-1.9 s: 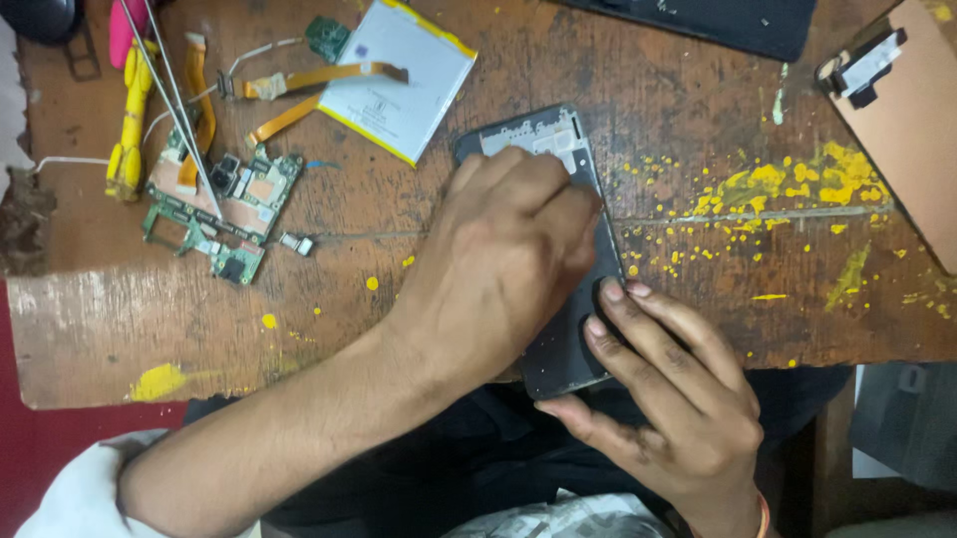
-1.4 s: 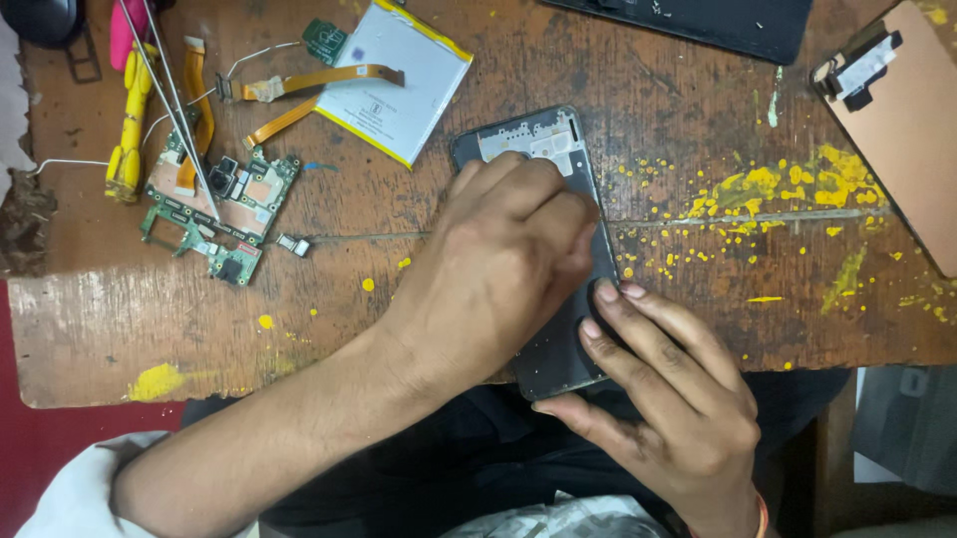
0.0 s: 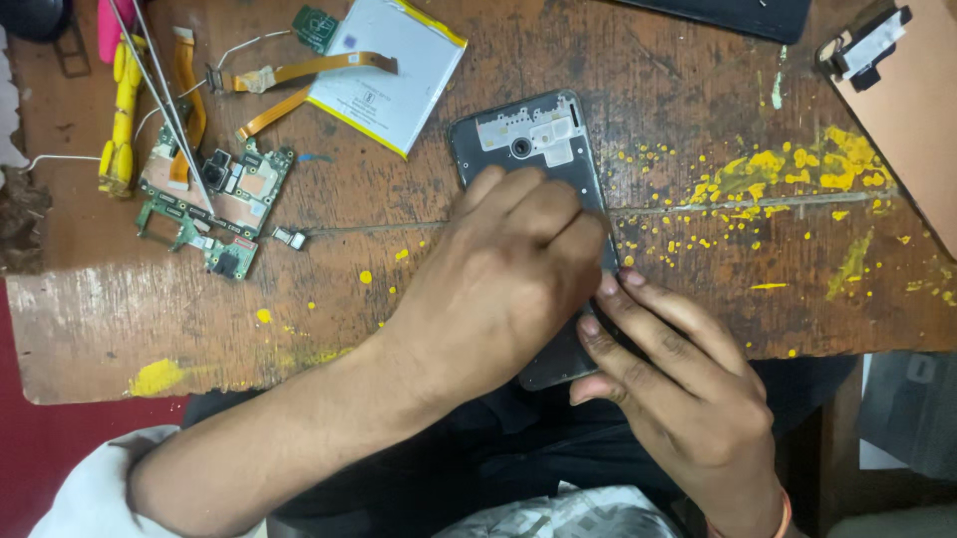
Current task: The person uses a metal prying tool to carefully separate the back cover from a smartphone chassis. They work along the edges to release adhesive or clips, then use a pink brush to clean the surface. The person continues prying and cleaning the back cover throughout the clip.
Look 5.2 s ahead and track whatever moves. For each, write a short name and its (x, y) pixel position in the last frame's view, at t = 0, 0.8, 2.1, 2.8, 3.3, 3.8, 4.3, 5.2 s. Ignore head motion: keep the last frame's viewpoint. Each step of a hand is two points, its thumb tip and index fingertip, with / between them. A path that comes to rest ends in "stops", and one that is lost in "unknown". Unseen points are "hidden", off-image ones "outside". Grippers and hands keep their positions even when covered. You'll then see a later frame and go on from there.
left hand: (590, 280)/(577, 263) (595, 276)/(585, 261) (600, 279)/(591, 261) (597, 280)/(586, 261) (600, 277)/(587, 258) (597, 278)/(582, 266) (606, 283)/(591, 267) (612, 296)/(595, 276)
right hand: (572, 386)/(587, 316) (587, 367)/(608, 340) stops

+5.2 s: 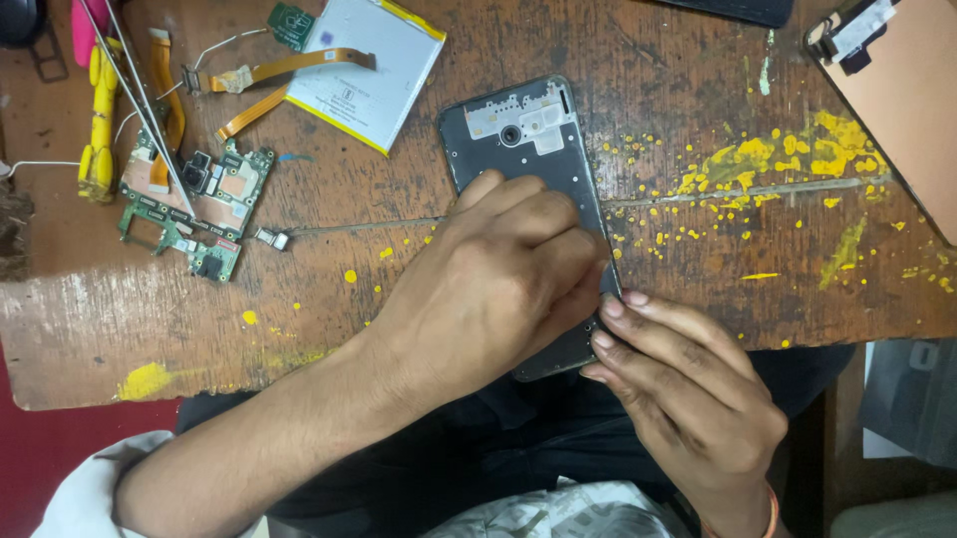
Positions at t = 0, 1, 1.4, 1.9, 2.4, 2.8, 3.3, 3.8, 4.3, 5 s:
left hand: (602, 291)/(584, 271) (593, 301)/(581, 287) (591, 284)/(590, 269) (607, 280)/(597, 261) (593, 275)/(583, 269) (601, 262)/(592, 251) (598, 262)/(591, 247) (595, 261)/(589, 247) (547, 289)/(551, 251) (521, 299)/(544, 245)
right hand: (583, 361)/(601, 330) (583, 362)/(603, 331) (585, 363)/(604, 334) (585, 362)/(600, 332) (588, 363)/(603, 333) (587, 364)/(602, 334) (587, 365)/(601, 334) (588, 362)/(607, 333) (635, 309)/(648, 228) (609, 338)/(629, 296)

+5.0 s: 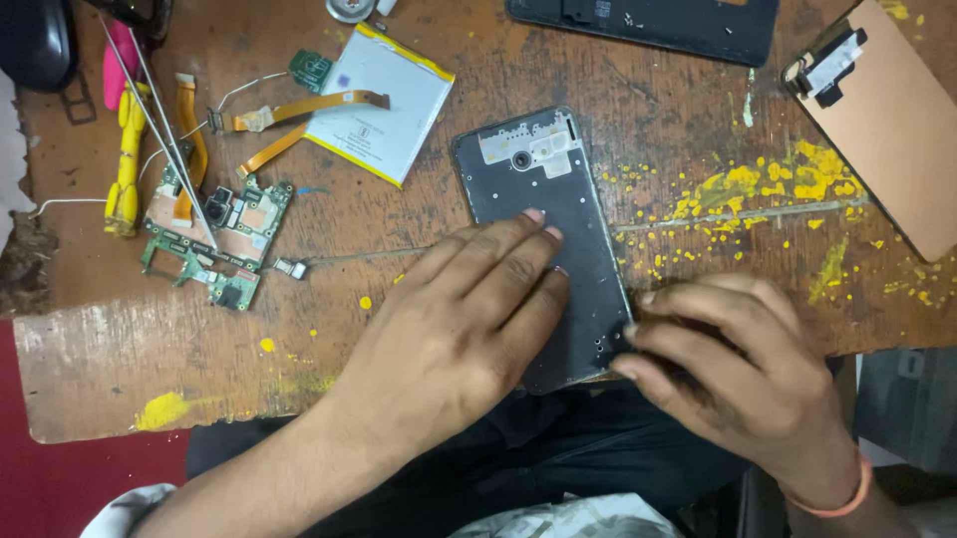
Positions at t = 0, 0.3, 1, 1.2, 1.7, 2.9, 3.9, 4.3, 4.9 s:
left hand: (529, 325)/(549, 274) (571, 349)/(593, 282) (582, 364)/(587, 301) (588, 361)/(589, 312) (597, 341)/(590, 336) (584, 352)/(575, 320) (601, 363)/(611, 324) (603, 346)/(599, 328) (590, 338)/(596, 321)
right hand: (612, 359)/(630, 319) (584, 396)/(619, 326) (576, 374)/(598, 356) (580, 373)/(603, 368) (585, 377)/(606, 364) stops

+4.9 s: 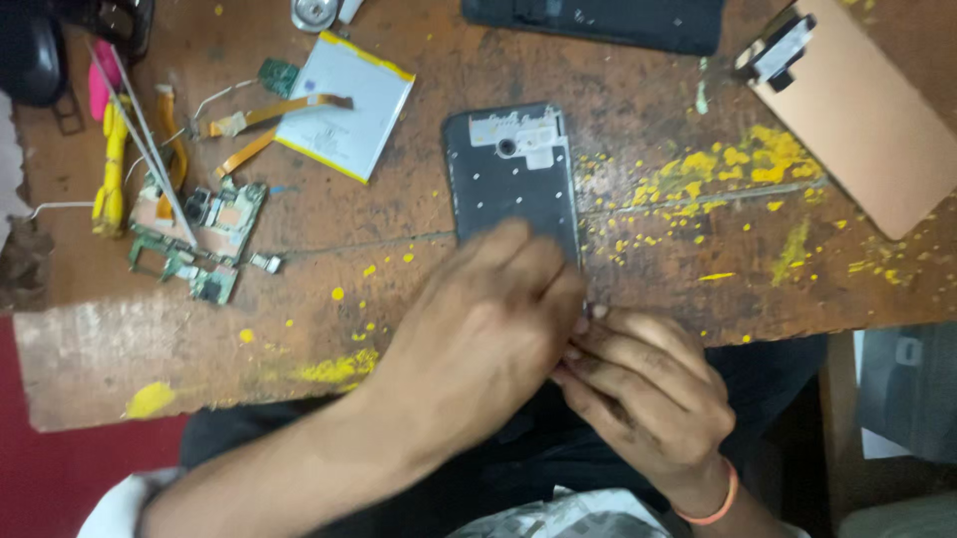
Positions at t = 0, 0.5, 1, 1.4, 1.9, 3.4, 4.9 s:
left hand: (550, 319)/(555, 302) (553, 295)/(551, 281) (554, 296)/(556, 278) (554, 257)/(555, 243) (565, 308)/(568, 294) (552, 330)/(540, 328) (500, 274)/(521, 240)
right hand: (553, 363)/(579, 351) (555, 360)/(578, 346) (556, 361)/(578, 351) (555, 360)/(579, 347) (558, 359)/(582, 350) (557, 363)/(580, 353) (552, 380)/(585, 288)

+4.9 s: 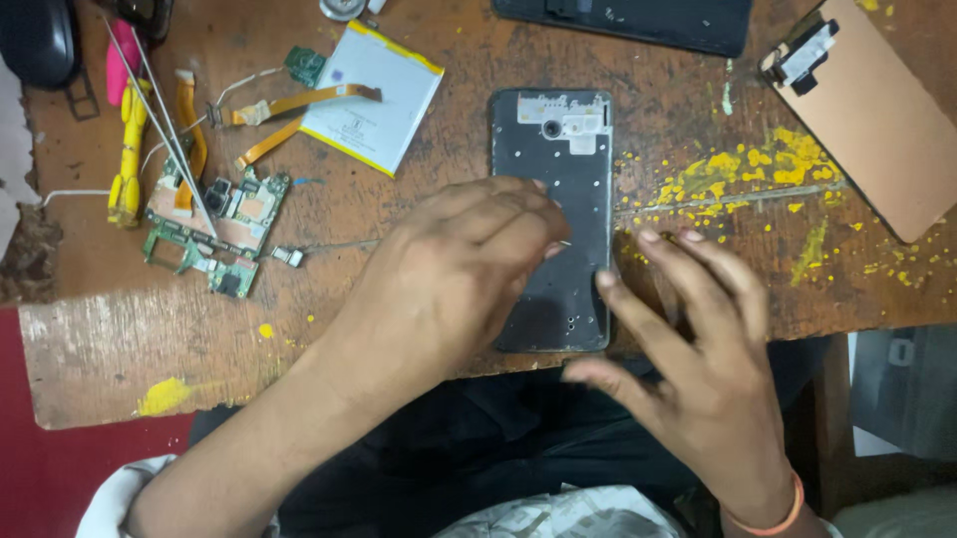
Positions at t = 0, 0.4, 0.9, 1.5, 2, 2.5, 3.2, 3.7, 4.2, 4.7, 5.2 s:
black smartphone chassis: (552, 221) (553, 221) (550, 222) (547, 219) (536, 210) stops
small metal prying blade: (564, 244) (568, 241) (616, 261) hidden hidden (609, 215) (609, 212) hidden hidden hidden hidden
left hand: (531, 266)/(556, 232) (525, 265)/(560, 222) (591, 340)/(596, 272) (591, 288)/(599, 270) (568, 251)/(571, 236) (587, 232)/(588, 210) (589, 225)/(584, 215) (584, 237)/(589, 215) (591, 227)/(591, 211) (587, 234)/(596, 216) (597, 221)/(594, 208)
right hand: (573, 376)/(611, 283) (592, 383)/(620, 312) (556, 357)/(619, 265) (583, 353)/(622, 272) (625, 314)/(648, 270) (629, 303)/(651, 263) stops

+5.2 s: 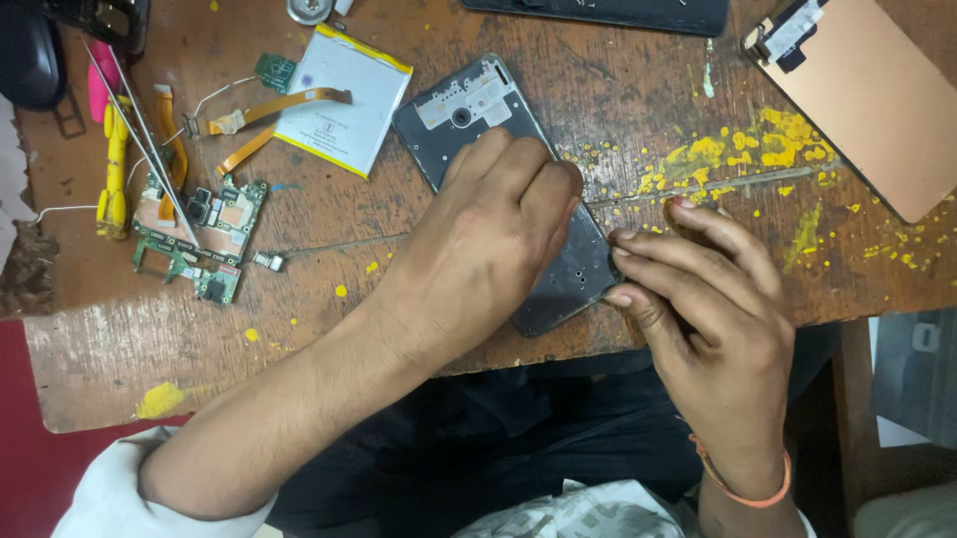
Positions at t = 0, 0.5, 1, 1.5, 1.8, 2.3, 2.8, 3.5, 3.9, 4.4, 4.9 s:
small metal prying blade: hidden hidden hidden (272, 267) (291, 276) stops
metal tweezers: (144, 140) (144, 140) (144, 140) (144, 140) (144, 140) (104, 195) (324, 281) (486, 280) (481, 260) stops
left hand: (567, 209)/(563, 197) (568, 210)/(565, 191) (553, 234)/(558, 206) (273, 288)/(247, 264) (108, 169)/(63, 175) (71, 174)/(95, 138) (377, 283)/(367, 250) (534, 236)/(519, 205) (523, 220)/(493, 219) (520, 217)/(485, 219) (520, 223)/(490, 226)
right hand: (608, 291)/(621, 254) (605, 287)/(621, 249) (613, 289)/(626, 255) (563, 323)/(582, 211) (564, 319)/(579, 217) (559, 321)/(599, 249) (565, 318)/(597, 270) (567, 317)/(608, 284) (565, 319)/(609, 293) stops

